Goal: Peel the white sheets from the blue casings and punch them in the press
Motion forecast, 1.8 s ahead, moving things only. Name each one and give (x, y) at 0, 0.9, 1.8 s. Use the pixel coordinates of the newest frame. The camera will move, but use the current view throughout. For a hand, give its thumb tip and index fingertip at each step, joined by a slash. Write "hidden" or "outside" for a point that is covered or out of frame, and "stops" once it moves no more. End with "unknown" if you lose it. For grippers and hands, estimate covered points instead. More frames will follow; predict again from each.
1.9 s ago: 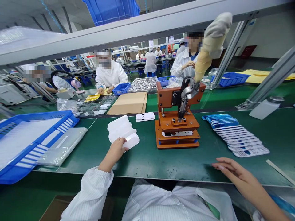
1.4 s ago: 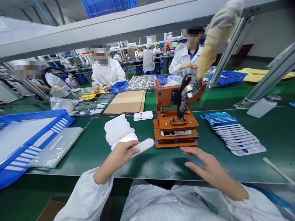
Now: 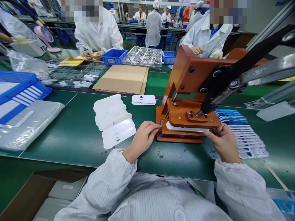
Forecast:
left hand: (156, 129)/(162, 127) (170, 140)/(173, 127) (179, 145)/(173, 131)
right hand: (204, 131)/(217, 131) (202, 130)/(209, 124) (203, 134)/(207, 138)

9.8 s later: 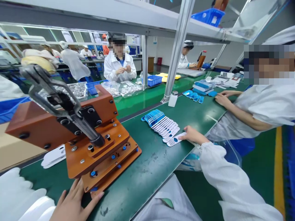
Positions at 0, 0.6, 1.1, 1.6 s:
casing panel with black display window: (177, 139) (173, 183) (182, 186) (176, 185)
blue protective film: hidden (176, 183) (188, 185) (183, 194)
left hand: (93, 200)/(97, 187) (176, 172)/(175, 164) (194, 187)/(195, 193) (179, 166)/(181, 168)
right hand: (179, 138)/(182, 129) (184, 210)/(176, 189) (194, 170)/(199, 159) (195, 180)/(202, 194)

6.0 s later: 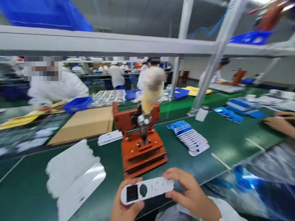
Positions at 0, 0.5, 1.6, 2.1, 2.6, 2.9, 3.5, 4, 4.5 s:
white oblong plate with a hole: (83, 191) (83, 191) (81, 190) (84, 183) (67, 195) (91, 207) (133, 199) (141, 193) (152, 158)
casing panel with black display window: (147, 189) (146, 157) stops
left hand: (142, 195)/(135, 183) (125, 173)/(124, 164) (98, 190)/(97, 179) (77, 190)/(82, 179) (75, 195)/(76, 189) (106, 205)/(102, 189) (141, 214)/(140, 185) (140, 208)/(137, 183) (126, 182)/(127, 172)
right hand: (168, 196)/(163, 179) (157, 152)/(162, 146) (174, 147)/(176, 145) unknown

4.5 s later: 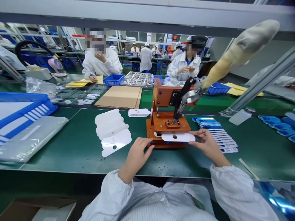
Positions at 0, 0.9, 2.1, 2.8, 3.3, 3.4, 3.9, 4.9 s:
white oblong plate with a hole: (178, 137) (171, 134) (172, 135) (174, 136) (177, 137) (177, 138) (176, 136) (176, 135)
left hand: (152, 146)/(153, 140) (153, 142)/(153, 133) (160, 146)/(161, 136) (162, 144)/(162, 137) (170, 148)/(167, 135) (170, 148)/(167, 135) (170, 146)/(167, 134) (168, 142)/(166, 135)
right hand: (190, 141)/(198, 134) (179, 134)/(186, 129) (179, 133)/(182, 130) (179, 134)/(180, 130) (179, 133)/(185, 131) (180, 134)/(185, 131) (180, 131)/(184, 128) (178, 129)/(180, 126)

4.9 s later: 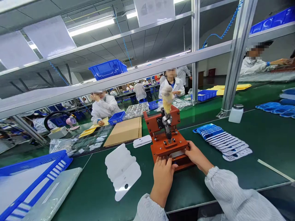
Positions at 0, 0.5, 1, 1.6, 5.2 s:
left hand: (174, 164)/(171, 156) (173, 164)/(171, 156) (175, 166)/(174, 157) (179, 167)/(173, 163) (162, 165)/(156, 151)

